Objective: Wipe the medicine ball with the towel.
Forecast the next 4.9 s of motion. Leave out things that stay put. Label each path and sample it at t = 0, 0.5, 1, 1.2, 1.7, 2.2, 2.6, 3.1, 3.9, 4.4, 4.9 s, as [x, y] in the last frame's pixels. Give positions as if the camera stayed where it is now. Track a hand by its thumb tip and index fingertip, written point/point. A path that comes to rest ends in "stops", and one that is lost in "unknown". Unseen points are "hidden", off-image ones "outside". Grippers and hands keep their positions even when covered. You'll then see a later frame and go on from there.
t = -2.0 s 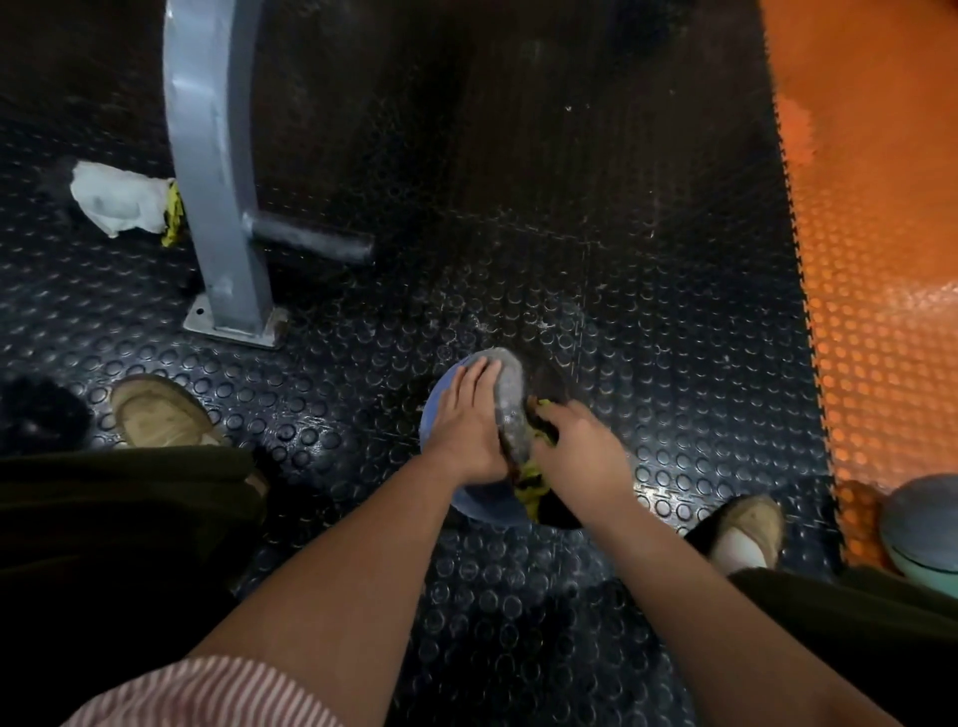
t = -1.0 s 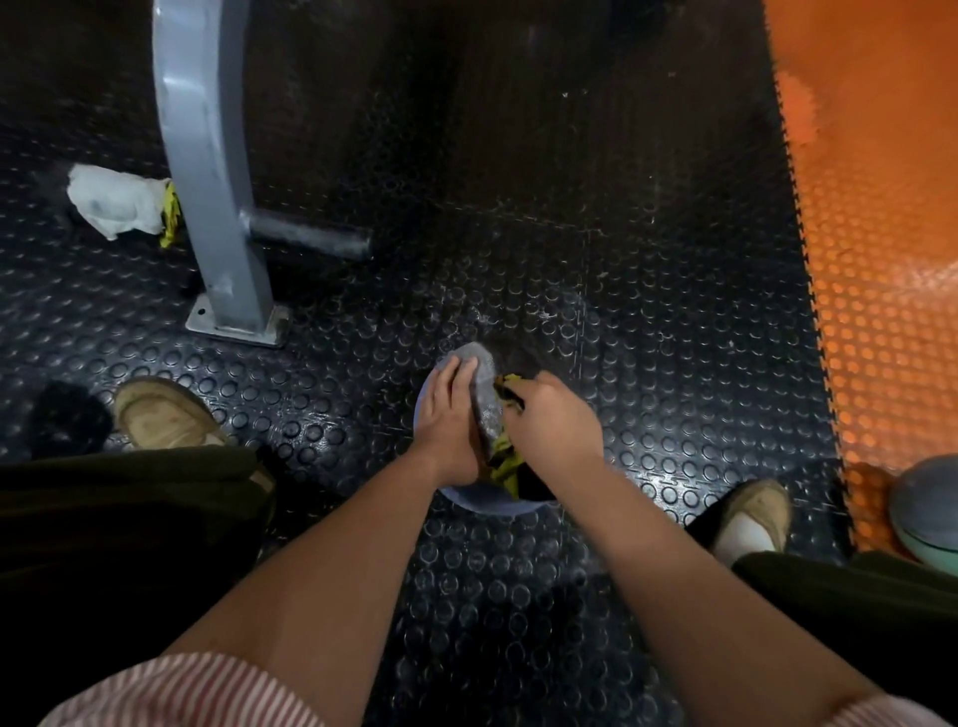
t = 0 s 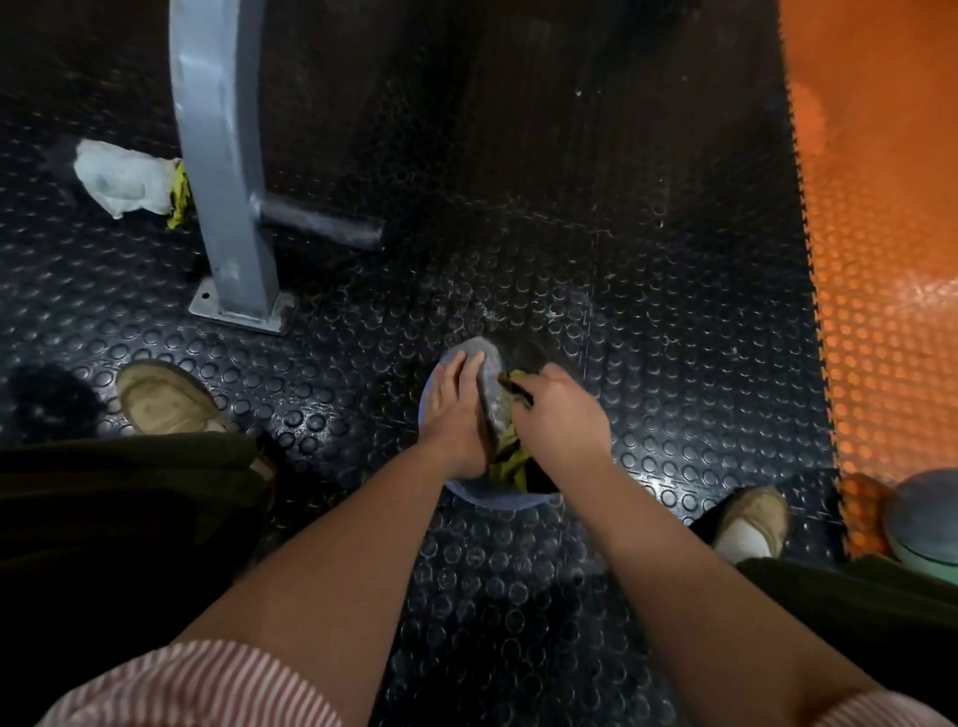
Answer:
yellow and black towel: [518, 451] [517, 468] [529, 494] [523, 441] [519, 455] [524, 458] [538, 522] [523, 430] [539, 502] [526, 464] [575, 432]
left hand: [493, 443]/[473, 347] [487, 445]/[470, 346] [485, 445]/[481, 345] [496, 440]/[484, 345] [508, 436]/[486, 345] [512, 444]/[484, 347] [494, 444]/[493, 348] [520, 450]/[485, 345] [525, 466]/[481, 343] [506, 457]/[472, 353] [527, 498]/[479, 373]
right hand: [516, 387]/[505, 371] [515, 407]/[506, 388] [511, 425]/[502, 415] [520, 376]/[515, 375] [518, 390]/[514, 376] [522, 390]/[515, 381] [521, 456]/[509, 436] [520, 367]/[513, 361] [543, 430]/[546, 418] [528, 394]/[518, 371] [568, 368]/[557, 351]

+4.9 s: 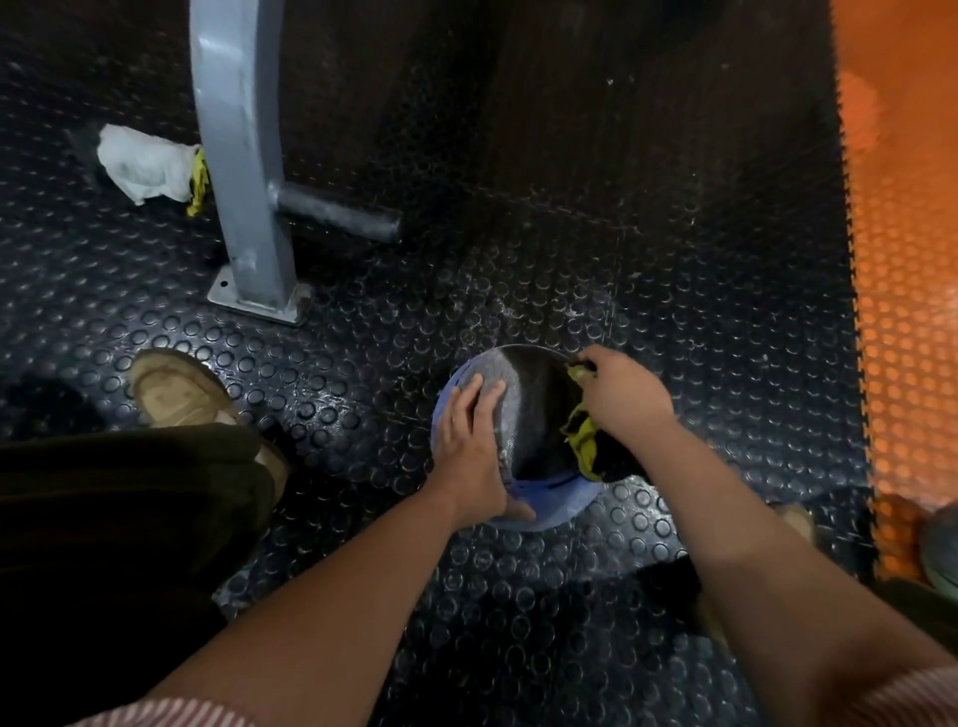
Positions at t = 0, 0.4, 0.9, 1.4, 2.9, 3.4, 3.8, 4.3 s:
blue and grey medicine ball: [522, 436] [523, 439] [523, 439] [524, 441] [533, 453] stops
yellow and black towel: [591, 439] [608, 440] [551, 544] [550, 495] [557, 479] [564, 516] [546, 440] [543, 435]
left hand: [538, 506]/[493, 374] [536, 516]/[502, 379] [517, 497]/[491, 375] [529, 479]/[484, 355] [562, 504]/[511, 383] [548, 475]/[512, 374] [565, 495]/[502, 373] [560, 498]/[509, 375]
right hand: [586, 372]/[575, 354] [609, 379]/[599, 370] [533, 473]/[525, 461] [537, 426]/[534, 407] [564, 407]/[552, 399] [560, 439]/[552, 416] [557, 371]/[542, 368] [559, 366]/[549, 366]

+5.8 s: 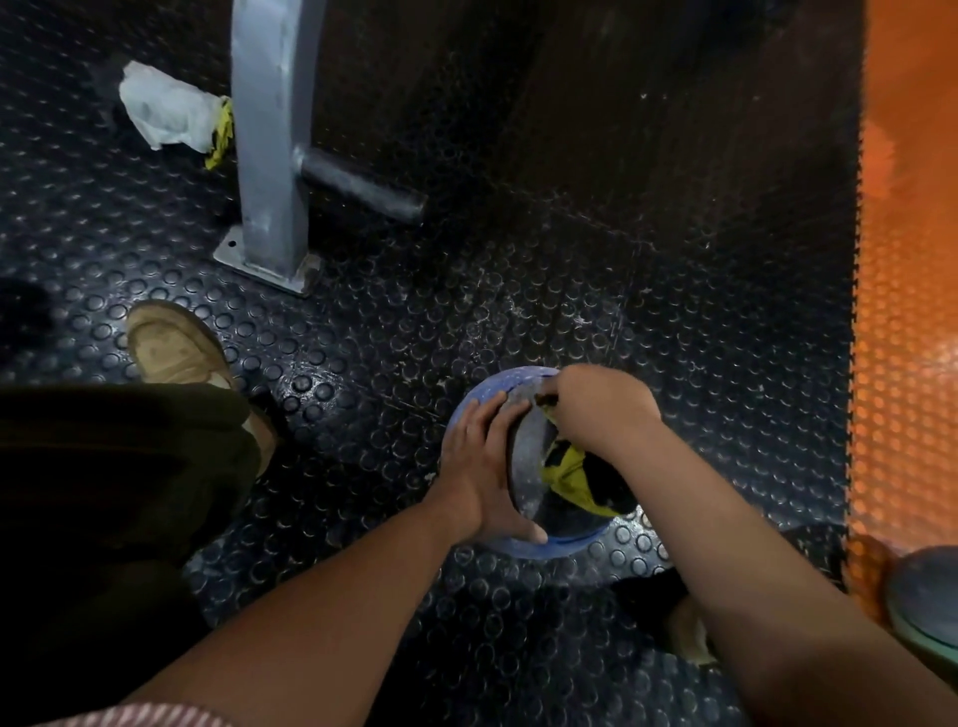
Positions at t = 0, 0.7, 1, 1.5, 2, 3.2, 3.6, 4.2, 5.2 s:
blue and grey medicine ball: [533, 462] [541, 480] [542, 477] [538, 465] [538, 467] [538, 445] stops
yellow and black towel: [579, 475] [599, 472] [593, 491] [571, 509] [565, 502] [549, 532] [542, 488] [555, 514] [549, 545]
left hand: [544, 528]/[521, 393] [547, 563]/[545, 427] [552, 563]/[545, 422] [549, 540]/[534, 399] [553, 542]/[536, 402] [544, 480]/[526, 370] [534, 459]/[517, 362] [544, 467]/[531, 365] [546, 479]/[524, 367]
right hand: [567, 396]/[551, 400] [588, 404]/[574, 409] [583, 415]/[567, 415] [569, 429]/[544, 409] [569, 423]/[551, 414] [550, 451]/[550, 425] [555, 406]/[553, 388] [566, 445]/[562, 410] [548, 460]/[544, 447]

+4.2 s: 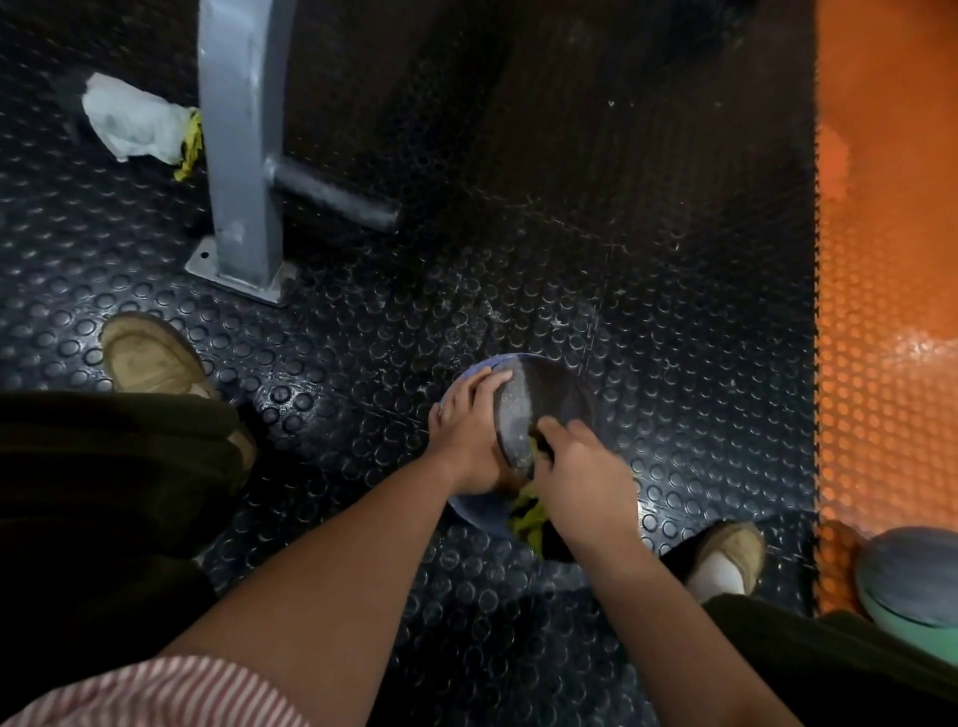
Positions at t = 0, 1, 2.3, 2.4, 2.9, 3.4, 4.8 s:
blue and grey medicine ball: [518, 445] [518, 444] [509, 475] [507, 478] [514, 490] [513, 489] [522, 510]
yellow and black towel: [536, 513] [531, 543] [573, 504] [558, 516] [573, 546] [564, 524] [549, 551]
left hand: [524, 468]/[509, 367] [527, 479]/[502, 369] [460, 525]/[514, 402] [450, 516]/[488, 393] [487, 423]/[460, 405] [540, 497]/[464, 405] [549, 536]/[502, 429]
right hand: [545, 444]/[539, 411] [527, 460]/[523, 447] [567, 429]/[567, 411] [558, 447]/[568, 427] [571, 476]/[579, 463] [563, 447]/[560, 432] [563, 477]/[552, 458]

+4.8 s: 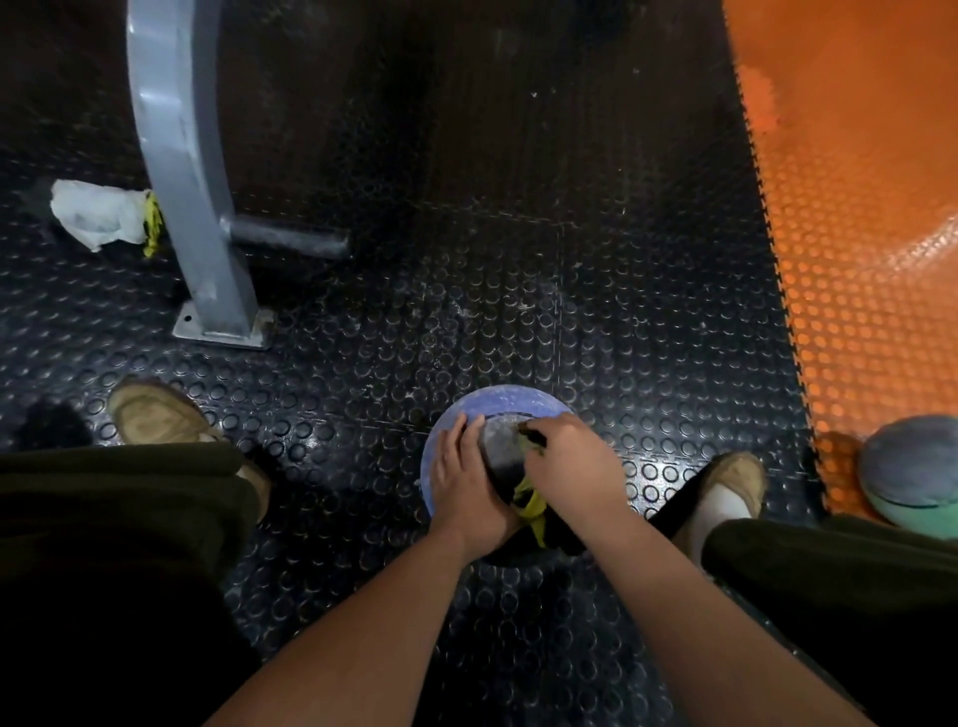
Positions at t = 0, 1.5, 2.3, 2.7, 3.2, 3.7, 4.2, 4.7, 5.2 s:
blue and grey medicine ball: [509, 477] [499, 463] [501, 469] [505, 474] [503, 474] [504, 473] [511, 473] [501, 464] [496, 458]
yellow and black towel: [537, 507] [540, 483] [557, 486] [537, 484] [533, 481] [538, 482] [549, 482] [524, 467] [524, 490]
left hand: [537, 494]/[477, 409] [520, 469]/[448, 398] [537, 479]/[459, 397] [553, 497]/[470, 408] [550, 497]/[465, 409] [550, 490]/[468, 406] [558, 489]/[481, 403] [521, 473]/[447, 400] [506, 465]/[438, 394]
right hand: [536, 437]/[526, 424] [544, 414]/[539, 407] [550, 410]/[547, 416] [526, 408]/[521, 404] [522, 411]/[511, 401] [522, 412]/[515, 405] [538, 413]/[531, 405] [501, 394]/[497, 394] [510, 417]/[494, 404]

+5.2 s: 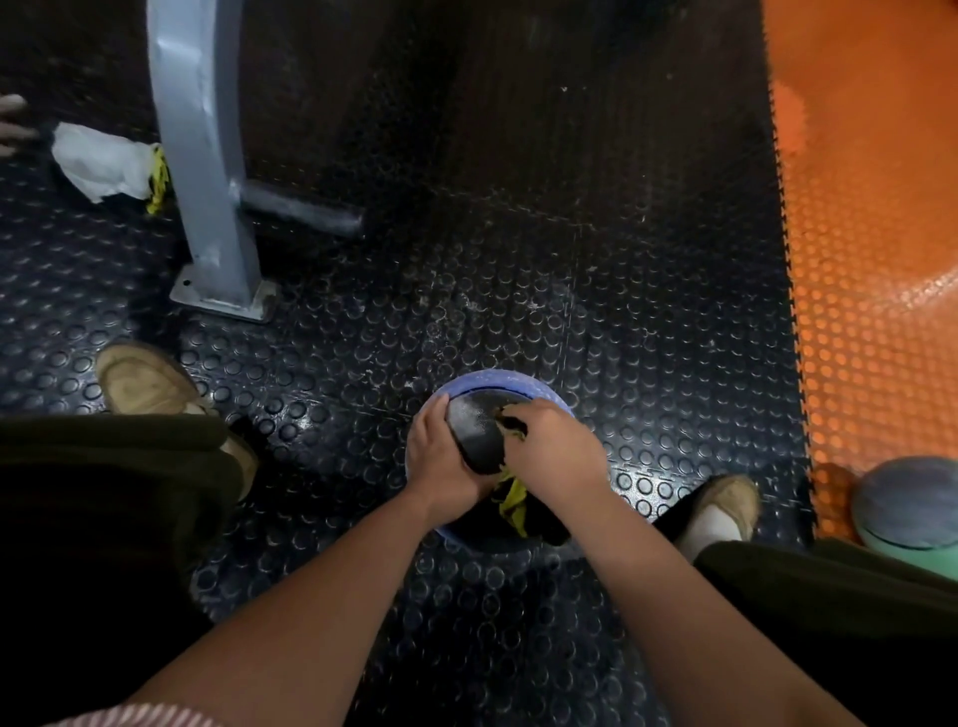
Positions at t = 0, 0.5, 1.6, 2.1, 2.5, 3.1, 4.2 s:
blue and grey medicine ball: [495, 460] [517, 463] stops
yellow and black towel: [522, 496] [556, 492] [542, 469] [537, 472] [559, 503] [544, 469] [527, 466]
left hand: [505, 468]/[441, 388] [537, 478]/[489, 383] [546, 513]/[489, 392] [544, 505]/[486, 392] [543, 497]/[501, 388] [543, 518]/[493, 395] [540, 509]/[487, 389]
right hand: [515, 420]/[499, 404] [549, 427]/[538, 404] [536, 393]/[522, 382] [541, 400]/[532, 393] [548, 427]/[535, 417] [533, 394]/[529, 390] [533, 392]/[528, 387]

